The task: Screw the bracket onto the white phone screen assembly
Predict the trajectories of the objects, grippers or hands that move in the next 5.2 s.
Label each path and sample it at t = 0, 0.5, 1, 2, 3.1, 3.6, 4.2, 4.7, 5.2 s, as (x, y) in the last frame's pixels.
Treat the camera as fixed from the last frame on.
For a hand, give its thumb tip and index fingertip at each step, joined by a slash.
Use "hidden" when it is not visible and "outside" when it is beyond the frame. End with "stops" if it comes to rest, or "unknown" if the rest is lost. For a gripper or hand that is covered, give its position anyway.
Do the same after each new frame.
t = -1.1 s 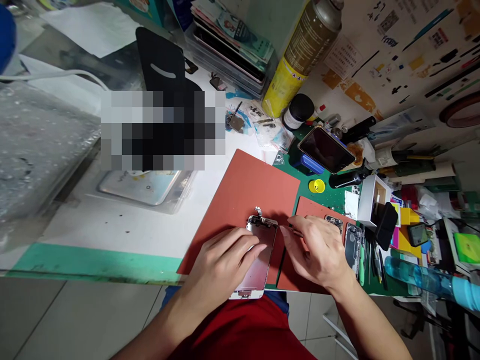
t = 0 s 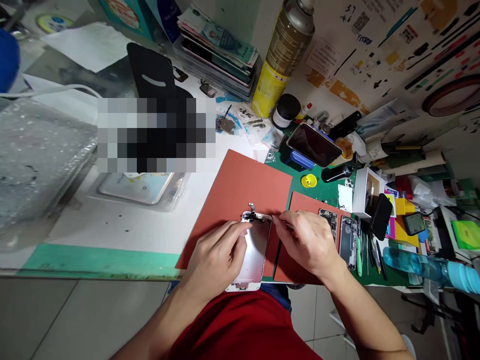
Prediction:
white phone screen assembly: (252, 252) (249, 250) (249, 250) (252, 253) (231, 228) (226, 227) (234, 232) (203, 246) (189, 258)
small silver screwdriver: (283, 223) (317, 242) (313, 212) (317, 225) (305, 189) stops
open phone body with battery: (328, 223) (328, 223) (328, 223) (328, 223) (328, 223) (323, 234) (323, 235) (280, 246) (260, 235)
left hand: (241, 234)/(252, 229) (232, 228)/(232, 215) (230, 271)/(214, 277) (244, 281)/(242, 264) (249, 221)/(236, 201) (242, 218)/(237, 208) (254, 224)/(238, 209) (207, 235)/(193, 221) (181, 253)/(170, 238)
right hand: (279, 220)/(279, 223) (320, 252)/(321, 255) (315, 222)/(308, 211) (271, 285)/(256, 288) (313, 205)/(304, 200) (330, 244)/(342, 237) (326, 236)/(329, 233) (291, 255)/(283, 242) (262, 252)/(265, 230)

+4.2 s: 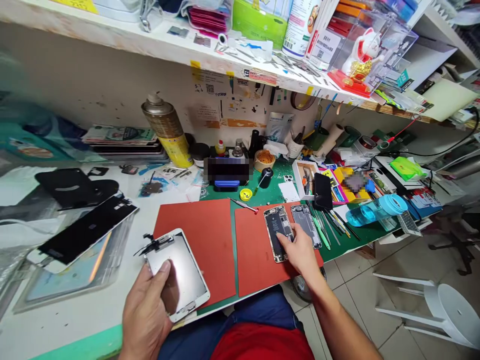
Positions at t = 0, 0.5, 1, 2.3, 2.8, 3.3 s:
white phone screen assembly: (177, 275) (146, 303) (133, 321) (190, 214) (196, 208) (203, 210)
open phone body with battery: (280, 233) (223, 264) (212, 264) (209, 269) stops
left hand: (176, 258)/(169, 253) (130, 290)/(123, 285) (104, 318)/(101, 312) (193, 232)/(203, 231) (197, 225)/(204, 220) (198, 228)/(207, 228)
right hand: (275, 233)/(282, 229) (218, 267)/(227, 259) (212, 279)/(214, 258) (215, 229)/(222, 228) (202, 245)/(210, 248) (201, 236)/(207, 245)

